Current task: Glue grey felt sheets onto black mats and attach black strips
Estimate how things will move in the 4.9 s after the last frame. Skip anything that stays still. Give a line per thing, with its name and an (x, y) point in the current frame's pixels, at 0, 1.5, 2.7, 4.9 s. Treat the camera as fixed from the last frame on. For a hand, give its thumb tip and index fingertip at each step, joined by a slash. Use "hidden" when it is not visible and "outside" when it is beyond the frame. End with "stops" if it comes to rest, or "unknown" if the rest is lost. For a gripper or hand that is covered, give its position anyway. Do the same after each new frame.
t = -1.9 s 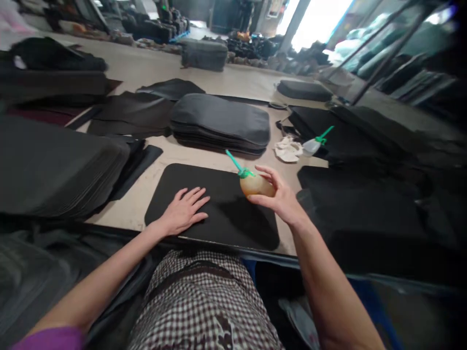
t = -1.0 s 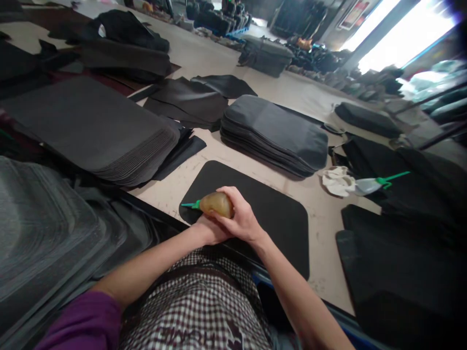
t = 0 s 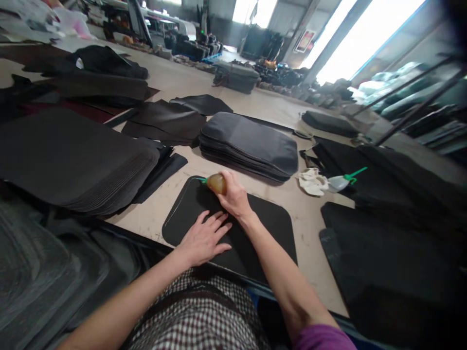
amber glue bottle with green nozzle: (216, 183) (336, 309) (191, 230) (312, 210)
left hand: (231, 247)/(232, 225) (228, 247)/(233, 227) (203, 209)/(210, 206) outside
right hand: (215, 188)/(218, 173) outside/(383, 325) (189, 250)/(197, 229) (222, 229)/(193, 224)

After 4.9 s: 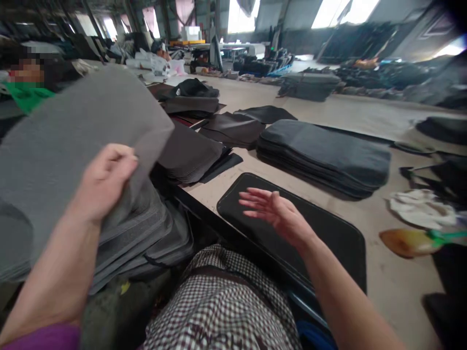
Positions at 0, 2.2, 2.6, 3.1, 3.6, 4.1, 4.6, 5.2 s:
grey felt sheet: (77, 156) (274, 209) (272, 215) (272, 215) (274, 213) (291, 224) (291, 225) (286, 223)
right hand: (277, 189)/(250, 192) (376, 269)/(391, 269) (369, 281)/(369, 271) (363, 288)/(366, 270) (363, 288)/(364, 272) (355, 285)/(359, 272) (353, 285)/(359, 272) (357, 284)/(366, 268)

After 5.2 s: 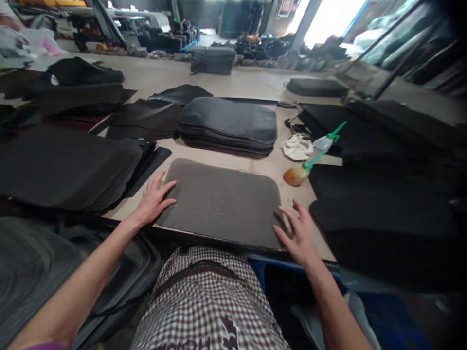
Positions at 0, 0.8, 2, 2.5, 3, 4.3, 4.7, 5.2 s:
amber glue bottle with green nozzle: (296, 175) (296, 175) (294, 165) (195, 189) (181, 193) (200, 161) (203, 158) (226, 156)
left hand: (174, 199)/(176, 183) (191, 194)/(193, 178) (208, 191)/(206, 174) unknown
right hand: (276, 225)/(279, 210) (256, 197)/(260, 183) (289, 170)/(299, 155) (193, 191)/(195, 177) (175, 198)/(176, 183) (196, 164)/(199, 151) (201, 163)/(198, 149) (222, 162)/(221, 147)

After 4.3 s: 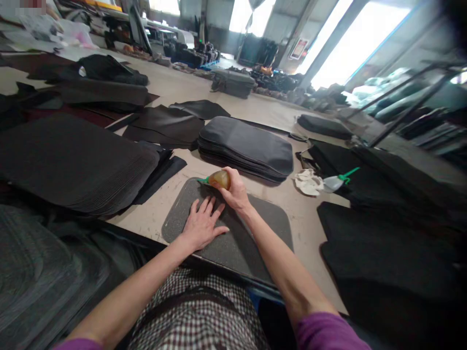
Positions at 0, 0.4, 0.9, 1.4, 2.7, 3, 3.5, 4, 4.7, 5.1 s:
amber glue bottle with green nozzle: (219, 180) (223, 178) (249, 181) (279, 194) (211, 240) (211, 238) (310, 277) (381, 312) (361, 285) (361, 250)
left hand: (228, 227)/(224, 204) (220, 215)/(217, 195) (220, 216)/(217, 198) (217, 215)/(216, 197) (174, 223)/(172, 219) (173, 225)/(172, 219) (174, 221)/(167, 215) unknown
right hand: (216, 183)/(221, 171) (221, 183)/(220, 168) (244, 187)/(244, 172) (276, 200)/(275, 184) (204, 248)/(209, 225) (205, 248)/(204, 224) (303, 288)/(297, 258) (376, 316)/(373, 287) (360, 287)/(362, 271) (358, 257)/(362, 243)

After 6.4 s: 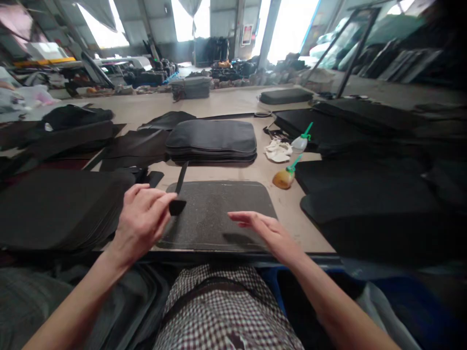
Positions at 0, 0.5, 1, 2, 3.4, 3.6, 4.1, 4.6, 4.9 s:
black fabric strip: (179, 190) (256, 261) (246, 234) (241, 218) (240, 211) stops
black fabric strip: hidden hidden hidden hidden hidden hidden (139, 193) (191, 222) (193, 234)
left hand: (167, 209)/(178, 196) (232, 227)/(233, 213) (239, 188)/(236, 191) (236, 183)/(234, 182) (196, 180)/(203, 174) (155, 189)/(165, 184) (133, 186)/(134, 180) (175, 260)/(197, 242) (170, 236)/(176, 214)
right hand: (249, 217)/(233, 217) (255, 233)/(244, 238) (254, 236)/(256, 223) (254, 233)/(253, 231) (257, 248)/(244, 244) (258, 245)/(248, 245) (235, 235)/(226, 229) (194, 218)/(201, 235) (198, 224)/(194, 231)

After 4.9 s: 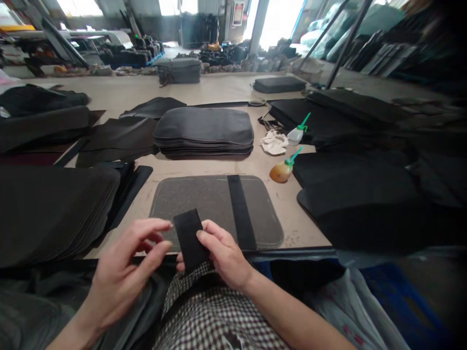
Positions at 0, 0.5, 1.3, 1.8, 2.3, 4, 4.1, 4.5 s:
black fabric strip: (192, 243) (187, 223) (184, 211) (180, 211) (181, 211) (190, 219) stops
left hand: (164, 249)/(171, 222) (181, 189)/(181, 191) (189, 179)/(188, 175) (189, 187)/(188, 184) (188, 189)/(188, 184) unknown
right hand: (198, 231)/(192, 238) (188, 233)/(191, 211) (185, 230)/(184, 224) (179, 236)/(183, 231) (179, 242)/(180, 239) (369, 275)/(359, 240) (374, 272)/(361, 243) (382, 275)/(367, 240)

